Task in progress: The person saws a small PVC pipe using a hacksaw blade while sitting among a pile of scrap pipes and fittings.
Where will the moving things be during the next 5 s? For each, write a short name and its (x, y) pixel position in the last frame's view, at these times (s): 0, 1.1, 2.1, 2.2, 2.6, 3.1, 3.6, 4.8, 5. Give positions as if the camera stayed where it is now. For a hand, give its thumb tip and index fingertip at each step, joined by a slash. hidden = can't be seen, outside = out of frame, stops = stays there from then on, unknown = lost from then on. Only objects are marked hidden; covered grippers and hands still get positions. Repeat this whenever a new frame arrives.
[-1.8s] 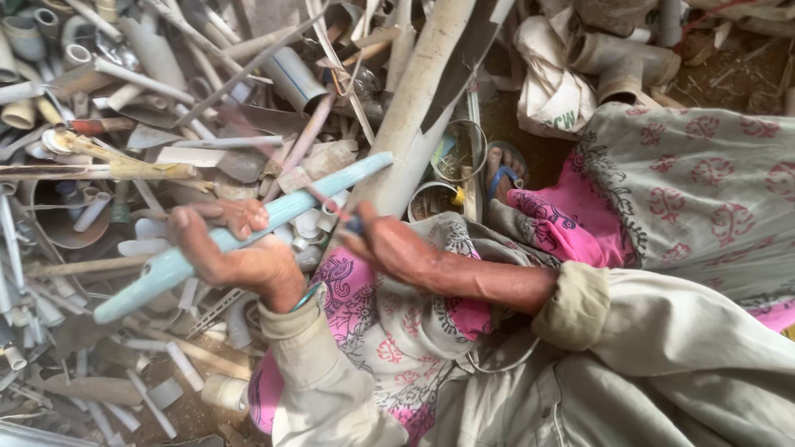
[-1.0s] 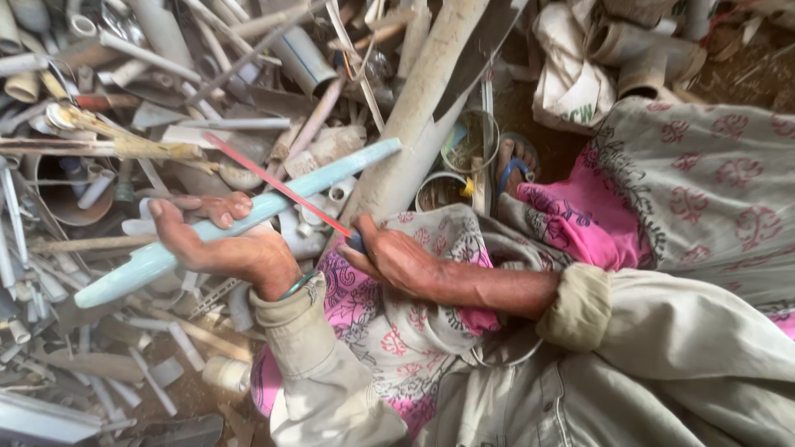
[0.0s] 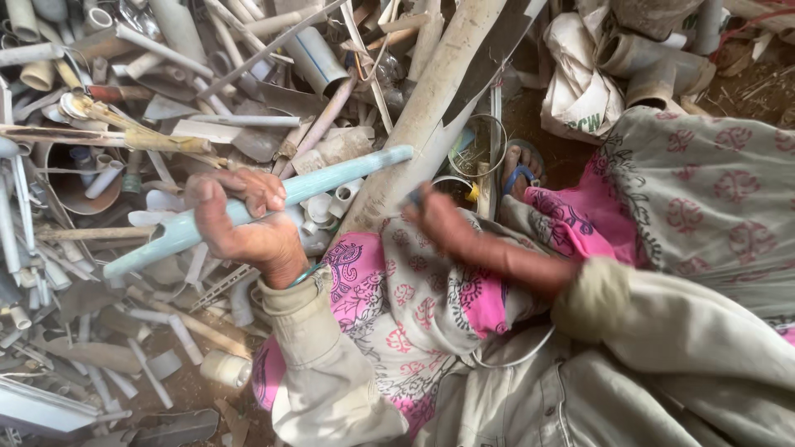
light blue PVC pipe: (261, 205) (261, 205) (280, 193) (282, 198) (285, 196) (288, 192) (295, 197) stops
red hacksaw blade with handle: hidden hidden (406, 111) (346, 143) (330, 161) hidden hidden (394, 124) (400, 116)
left hand: (205, 189)/(233, 191) (174, 182)/(185, 187) (163, 187)/(193, 191) (167, 186)/(186, 192) (172, 189)/(202, 193) (182, 189)/(184, 173) (201, 196)/(239, 184) (212, 192)/(245, 197) (214, 198)/(240, 193)
right hand: (405, 205)/(415, 202) (418, 196)/(433, 191) (433, 180)/(427, 159) (410, 203)/(407, 190) (391, 211)/(399, 204) (413, 191)/(424, 193) (430, 189)/(431, 178) (422, 173)/(422, 210) (429, 159)/(428, 191)

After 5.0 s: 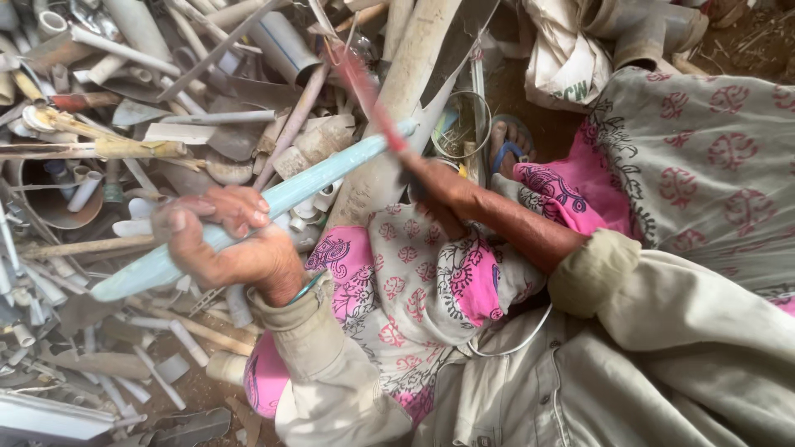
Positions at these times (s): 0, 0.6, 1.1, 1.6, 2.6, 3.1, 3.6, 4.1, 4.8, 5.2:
light blue PVC pipe: (257, 210) (263, 211) (261, 219) (249, 219) (251, 216) (245, 211) (227, 224) (221, 223) (242, 218) (235, 215)
red hacksaw blade with handle: (373, 109) (340, 135) (352, 139) (379, 122) (335, 155) (314, 171) hidden hidden (390, 154) (395, 152)
left hand: (171, 217)/(201, 209) (177, 223)/(203, 212) (205, 213)/(226, 215) (145, 209)/(188, 217) (140, 210)/(157, 205) (124, 218)/(165, 215) (120, 279)/(192, 234) (118, 287)/(189, 232) (147, 238)/(198, 216) (140, 219)/(188, 212)
right hand: (407, 151)/(409, 184) (390, 174)/(418, 214) (394, 182)/(417, 219) (395, 164)/(405, 205) (375, 222)/(389, 203) (362, 221)/(368, 214) (390, 192)/(400, 191) (375, 219)/(390, 207) (392, 198)/(405, 185) (405, 205)/(406, 192)

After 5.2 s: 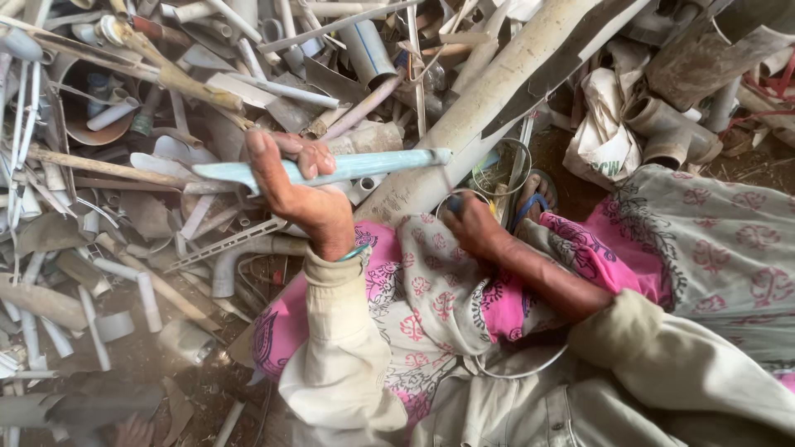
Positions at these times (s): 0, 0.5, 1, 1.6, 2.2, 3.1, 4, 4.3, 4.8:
light blue PVC pipe: (325, 168) (321, 165) (316, 159) (328, 171) (354, 173) (383, 170) (414, 170) (357, 176) (381, 163)
red hacksaw blade with handle: (442, 174) hidden hidden hidden (431, 171) (459, 137) (444, 157) stops
left hand: (249, 138)/(284, 150) (266, 131)/(279, 137) (244, 131)/(271, 135) (271, 142)/(295, 149) (334, 134)/(326, 124) (368, 134)/(370, 136) (412, 137)/(419, 141) (354, 141)/(361, 145) (377, 126)/(384, 128)
right hand: (435, 224)/(439, 213) (427, 226)/(434, 216) (417, 224)/(429, 212) (419, 221)/(428, 208) (437, 222)/(452, 206) (478, 193)/(492, 178) (440, 238)/(443, 228) (470, 216)/(473, 203) (462, 172)/(482, 175)

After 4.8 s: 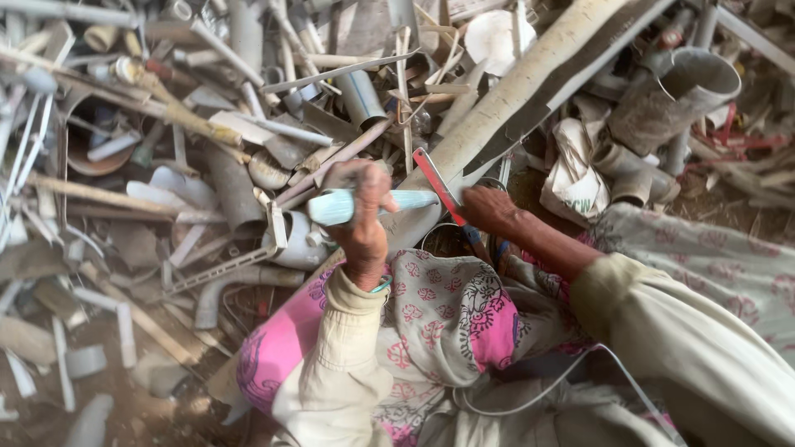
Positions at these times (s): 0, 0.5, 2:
light blue PVC pipe: (373, 202) (353, 195) (312, 197)
red hacksaw blade with handle: (445, 196) (477, 166) hidden
left hand: (369, 169)/(375, 170) (333, 161)/(347, 173) (262, 167)/(229, 165)
right hand: (452, 207)/(472, 210) (481, 220)/(490, 219) (408, 248)/(415, 245)

